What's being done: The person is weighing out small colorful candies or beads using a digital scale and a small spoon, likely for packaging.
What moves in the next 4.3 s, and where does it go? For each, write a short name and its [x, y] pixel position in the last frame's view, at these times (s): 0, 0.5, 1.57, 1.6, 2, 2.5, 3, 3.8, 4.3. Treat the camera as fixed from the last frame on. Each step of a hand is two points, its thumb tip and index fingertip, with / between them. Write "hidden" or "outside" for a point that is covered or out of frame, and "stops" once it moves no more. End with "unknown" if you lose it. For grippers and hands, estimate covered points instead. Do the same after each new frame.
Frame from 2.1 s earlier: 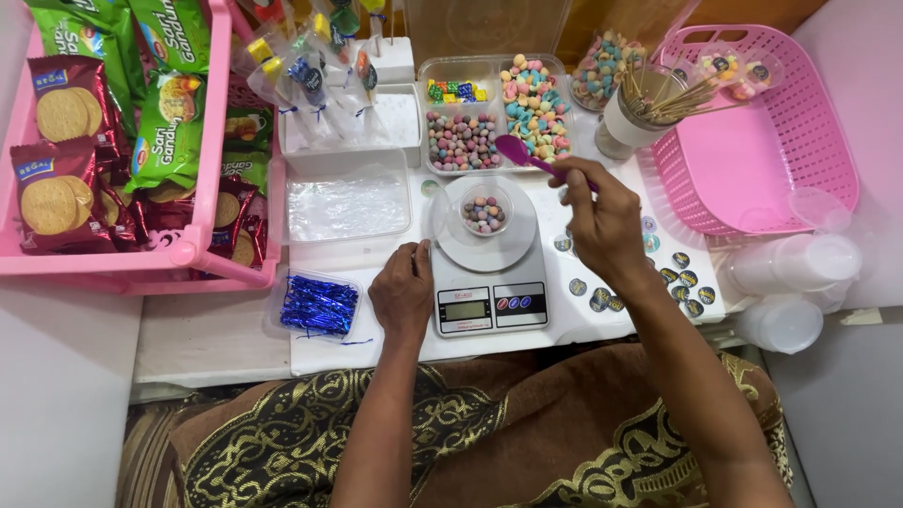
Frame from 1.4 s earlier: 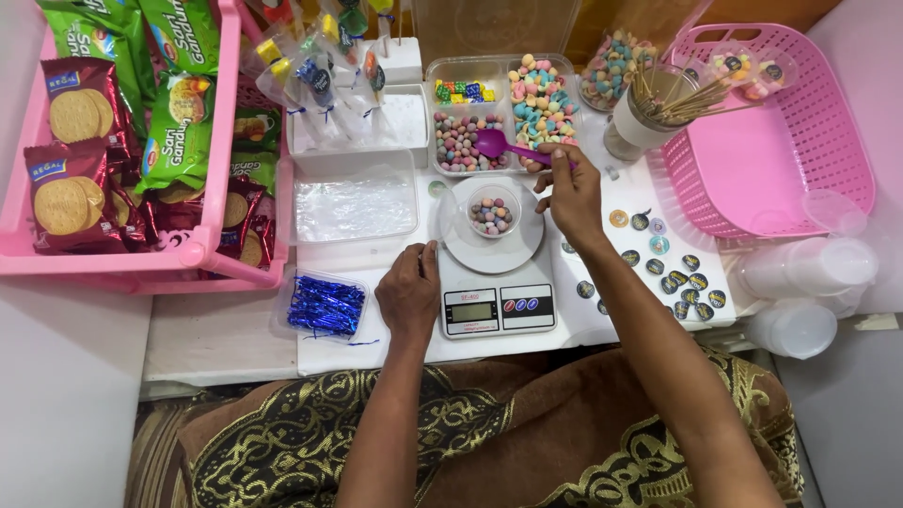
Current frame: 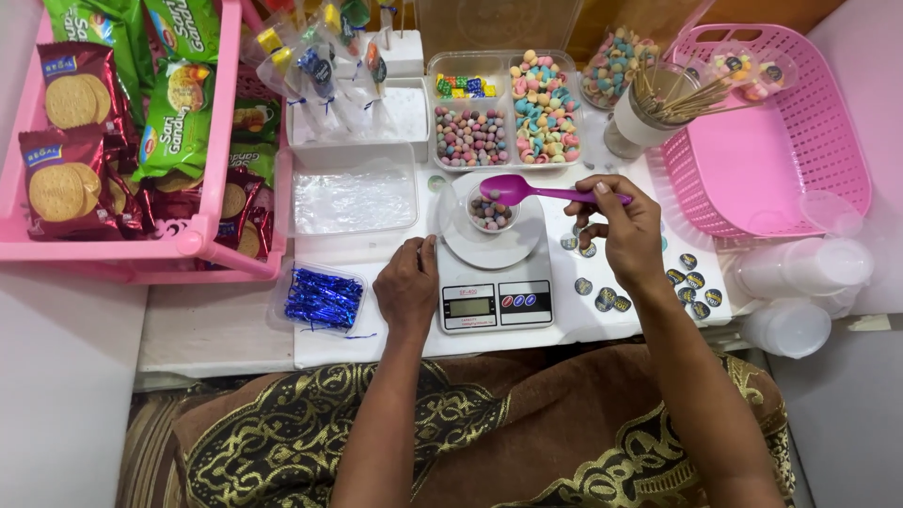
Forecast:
purple plastic spoon: [540, 192] [527, 212] [522, 147] [519, 147] [515, 141] [513, 142] [510, 128] [525, 138] [524, 145]
right hand: [600, 182]/[577, 184] [552, 220]/[546, 209] [552, 162]/[534, 148] [550, 160]/[531, 146] [560, 154]/[539, 140] [564, 151]/[541, 142] [541, 139]/[520, 128] [576, 141]/[554, 133] [566, 148]/[545, 141]

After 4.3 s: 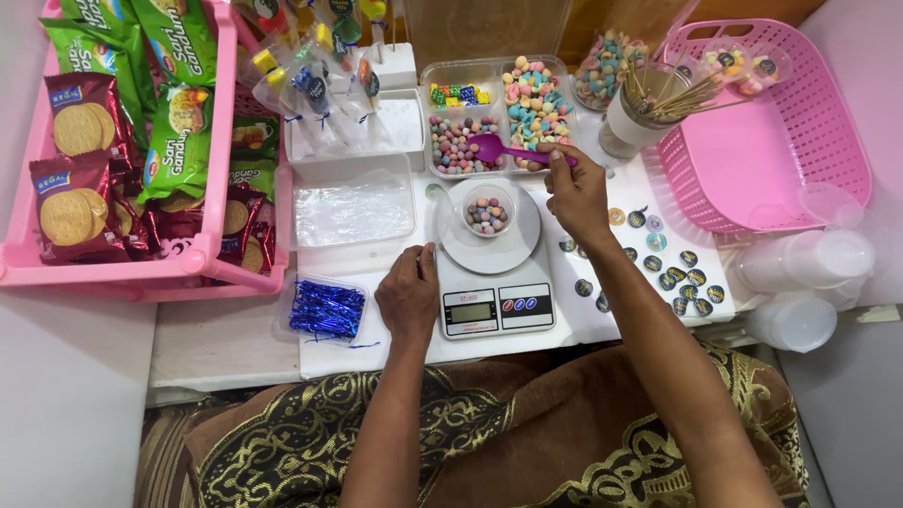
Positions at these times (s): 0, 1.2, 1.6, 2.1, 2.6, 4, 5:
purple plastic spoon: [516, 152] [554, 186] [547, 200] [531, 201] [514, 157] [496, 153] [512, 169]
right hand: [558, 153]/[537, 147] [606, 175]/[591, 175] [586, 199]/[568, 199] [562, 208]/[546, 209] [558, 164]/[536, 153] [489, 247]/[466, 172] [537, 209]/[522, 162]

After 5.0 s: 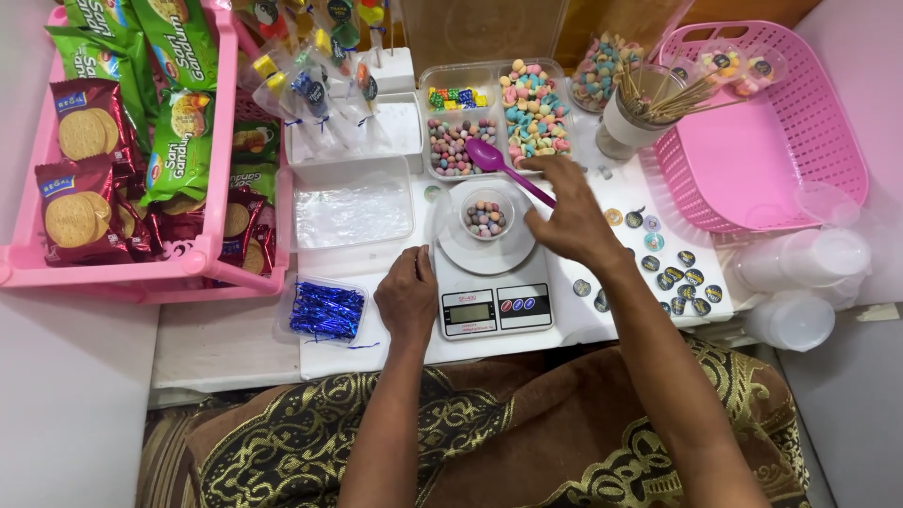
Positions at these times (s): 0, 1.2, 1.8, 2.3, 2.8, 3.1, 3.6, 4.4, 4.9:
left hand: [421, 247]/[420, 256] [426, 251]/[422, 226] [463, 244]/[448, 212] [477, 231]/[458, 198] [474, 232]/[442, 202] [469, 223]/[457, 206] [458, 180]/[473, 217] [472, 169]/[471, 207] [473, 170]/[474, 216]
right hand: [535, 210]/[520, 163] [498, 254]/[492, 194] [488, 247]/[498, 188] [482, 245]/[502, 186] [485, 250]/[499, 189] [477, 254]/[499, 182] [478, 182]/[482, 230] [476, 173]/[485, 213] [483, 174]/[483, 208]

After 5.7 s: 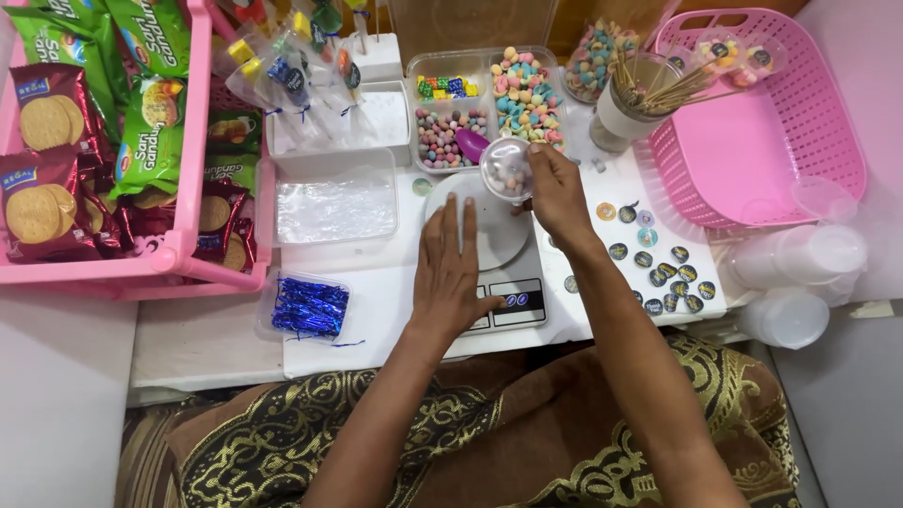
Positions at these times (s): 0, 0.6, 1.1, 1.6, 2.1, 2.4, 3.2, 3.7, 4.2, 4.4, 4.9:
small clear lidded candy cup: [508, 169] [487, 193] [468, 218] [469, 216] [469, 216] [469, 216] [469, 216] [483, 215] [476, 204] stops
left hand: [497, 301]/[465, 204] [403, 244]/[419, 223] [402, 247]/[416, 233] [402, 245]/[414, 233] [403, 244]/[415, 234] [404, 244]/[415, 234] [405, 244]/[420, 230] [463, 214]/[458, 231] [462, 212]/[448, 227] [424, 224]/[421, 213] [401, 251]/[416, 229]
right hand: [533, 145]/[511, 159] [505, 173]/[497, 178] [488, 197]/[484, 199] [584, 157]/[570, 163] [595, 178]/[565, 203] [593, 178]/[563, 202] [587, 179]/[557, 201] [589, 178]/[560, 199] [588, 176]/[560, 199] [587, 176]/[559, 198] [583, 171]/[549, 195]

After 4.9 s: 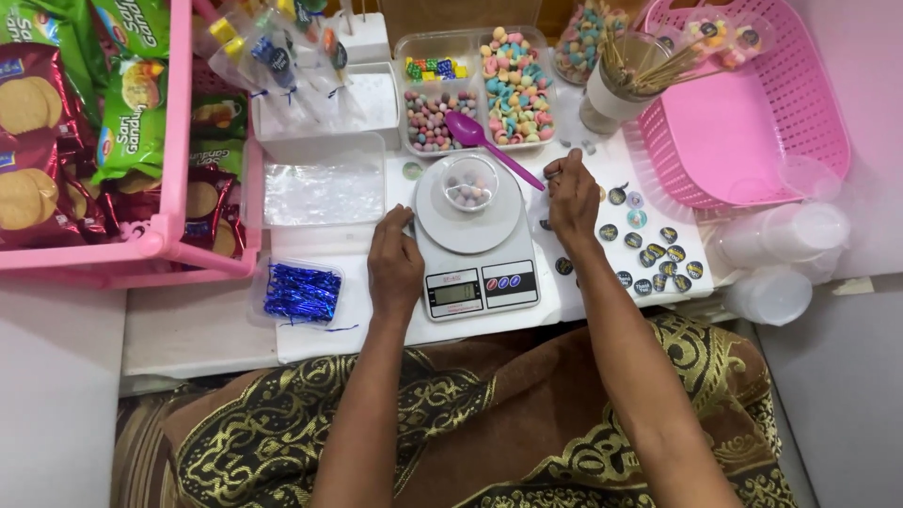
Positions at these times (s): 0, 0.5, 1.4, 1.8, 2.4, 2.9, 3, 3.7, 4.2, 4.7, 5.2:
round orange sticker: [595, 201] [595, 201] [595, 201] [595, 201] hidden hidden hidden hidden [595, 206] [588, 201] [473, 171]
right hand: [579, 154]/[544, 179] [586, 144]/[547, 172] [502, 282]/[505, 270] [504, 273]/[510, 265] [572, 218]/[568, 208] [573, 222]/[563, 209] [572, 222]/[566, 213] [568, 185]/[575, 166] [602, 215]/[592, 199] [597, 204]/[601, 198] [488, 174]/[480, 164]

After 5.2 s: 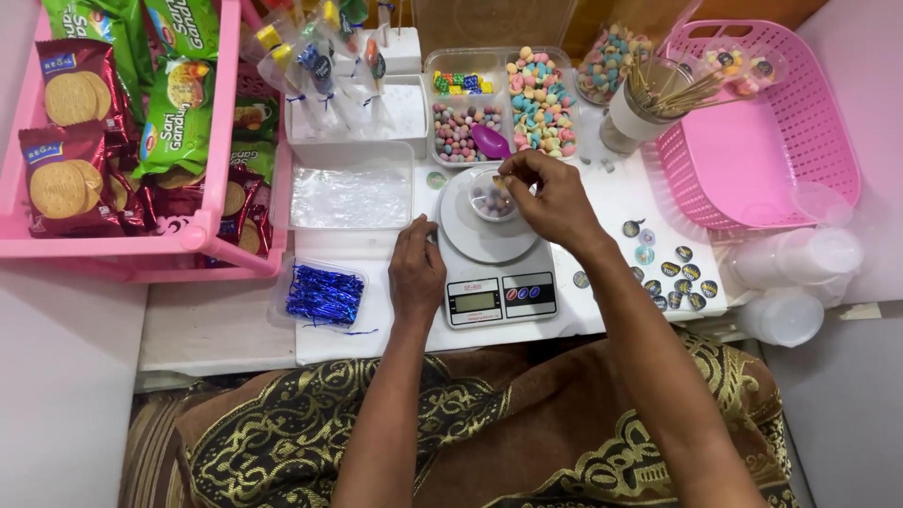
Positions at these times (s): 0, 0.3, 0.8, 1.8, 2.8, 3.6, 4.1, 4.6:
right hand: [509, 184]/[502, 174] [499, 183]/[504, 182] [498, 189]/[510, 174] [491, 194]/[489, 191] [486, 217]/[489, 188] [485, 215]/[497, 205] [486, 217]/[490, 188] [491, 221]/[490, 186]

